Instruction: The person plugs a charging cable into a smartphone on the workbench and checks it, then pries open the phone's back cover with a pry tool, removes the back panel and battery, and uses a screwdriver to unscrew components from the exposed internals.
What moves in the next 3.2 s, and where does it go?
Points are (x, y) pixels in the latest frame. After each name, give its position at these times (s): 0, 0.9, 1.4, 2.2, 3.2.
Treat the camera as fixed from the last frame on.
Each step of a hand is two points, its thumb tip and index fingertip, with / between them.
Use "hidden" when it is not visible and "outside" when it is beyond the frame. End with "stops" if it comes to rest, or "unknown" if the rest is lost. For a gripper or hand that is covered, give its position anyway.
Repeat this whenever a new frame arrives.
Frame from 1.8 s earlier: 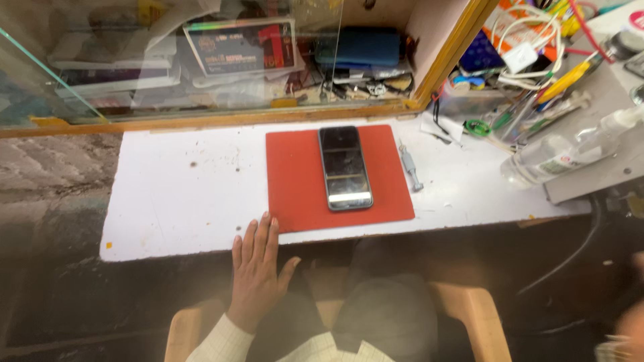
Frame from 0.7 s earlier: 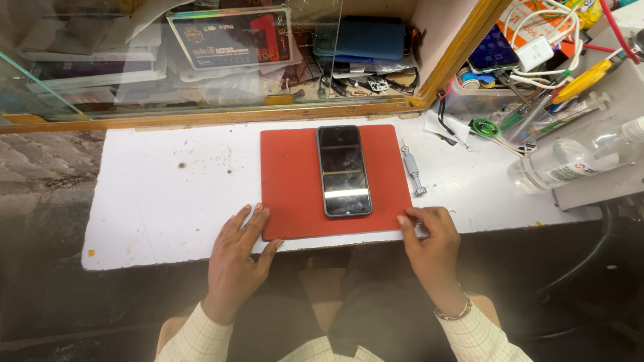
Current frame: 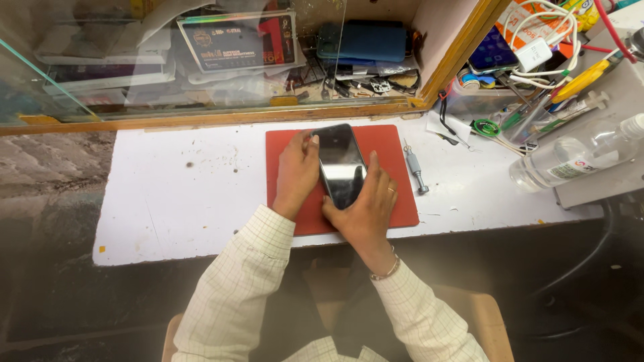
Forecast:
white charger with white cable: (540, 47) (540, 47) (540, 47) (540, 47) (542, 29)
left hand: (316, 137)/(309, 129) (318, 134)/(322, 113) (306, 132)/(318, 124) (316, 137)/(328, 131) (306, 144)/(300, 144)
right hand: (327, 198)/(376, 153) (324, 194)/(379, 151) (322, 196)/(377, 153) (321, 193)/(373, 153) (506, 45)/(526, 31)

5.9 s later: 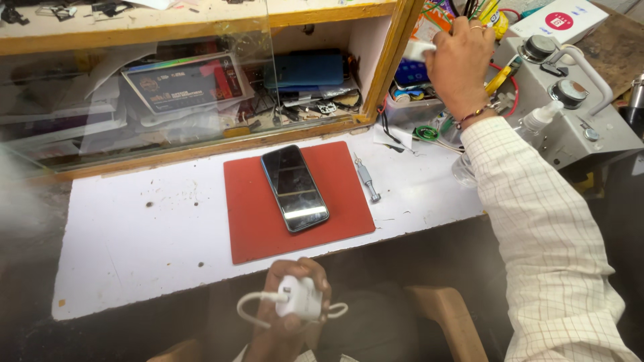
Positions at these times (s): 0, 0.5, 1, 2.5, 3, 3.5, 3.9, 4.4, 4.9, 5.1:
white charger with white cable: (294, 301) (286, 302) (301, 310) hidden hidden (341, 214) (344, 214) (367, 215) (352, 207) (371, 215)
charger with red cable: (443, 56) (456, 116) stops
left hand: (297, 321)/(303, 273) (283, 309)/(297, 289) (278, 315)/(285, 306) unknown

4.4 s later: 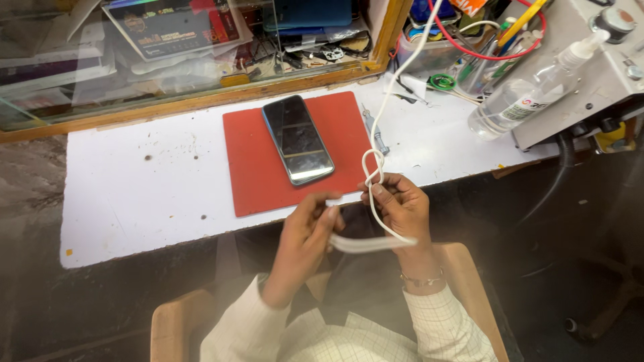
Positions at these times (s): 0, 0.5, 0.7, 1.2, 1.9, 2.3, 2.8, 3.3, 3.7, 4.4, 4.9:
white charger with white cable: (374, 169) (358, 162) (378, 171) (379, 164) (375, 160) (397, 162) (397, 166) (402, 161) (385, 162) (369, 144) (378, 137)
left hand: (337, 210)/(341, 199) (351, 166)/(354, 167) (369, 186)/(371, 185) (363, 181)/(367, 181) (366, 183)/(373, 181) (379, 191)/(381, 184) (374, 186)/(378, 171) (380, 197)/(388, 178) (365, 185)/(370, 165) (341, 192)/(342, 154) (335, 158)/(265, 130)
right hand: (377, 189)/(375, 182) (376, 208)/(369, 201) (379, 201)/(373, 196) (368, 208)/(361, 201) (384, 193)/(390, 174) (458, 124)/(456, 127) (436, 181)/(419, 155) (397, 201)/(397, 178) (441, 192)/(430, 181) (349, 217)/(347, 183) (407, 193)/(409, 156)

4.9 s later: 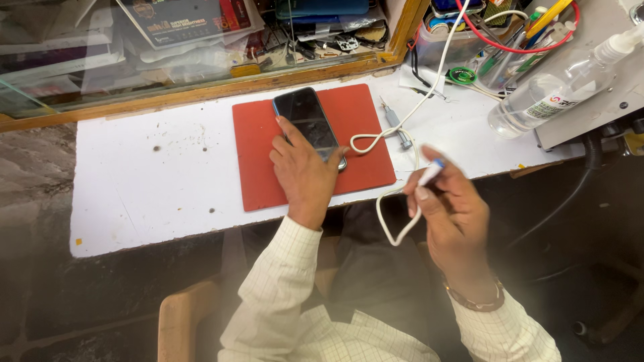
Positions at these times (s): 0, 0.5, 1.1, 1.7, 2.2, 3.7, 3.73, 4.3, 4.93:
black smartphone with blue edges: (310, 129) (309, 132) (330, 140) (335, 146) (328, 147) (318, 130) (318, 131) (322, 132) (324, 135)
left hand: (345, 153)/(275, 122) (314, 133)/(293, 135) (319, 134)/(324, 131) (327, 138)/(329, 134) (327, 144)/(321, 136) (314, 139)/(308, 123) (313, 138)/(307, 122) (282, 131)/(314, 117) (287, 134)/(312, 119)
right hand: (420, 192)/(424, 153) (394, 183)/(385, 168) (372, 194)/(372, 174) (375, 193)/(370, 180) (374, 196)/(365, 184) (343, 193)/(349, 184) (350, 189)/(352, 178) (357, 182)/(351, 162) (359, 182)/(353, 164)

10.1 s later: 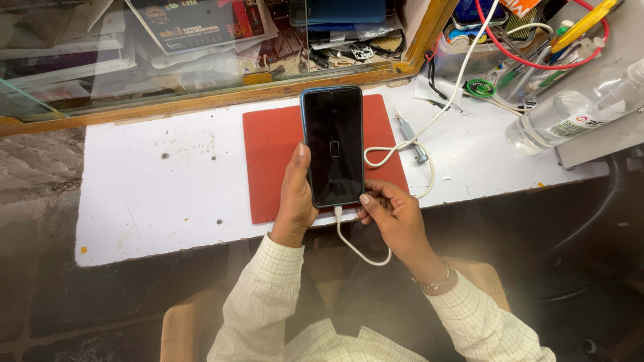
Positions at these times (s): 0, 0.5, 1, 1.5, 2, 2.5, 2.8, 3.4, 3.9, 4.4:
right hand: (365, 197)/(358, 185) (364, 197)/(358, 185) (365, 198)/(358, 185) (365, 197)/(358, 186) (364, 198)/(358, 185) (364, 198)/(358, 185) (364, 198)/(358, 185) (366, 199)/(360, 184) (347, 216)/(339, 226) (343, 240)/(336, 254)

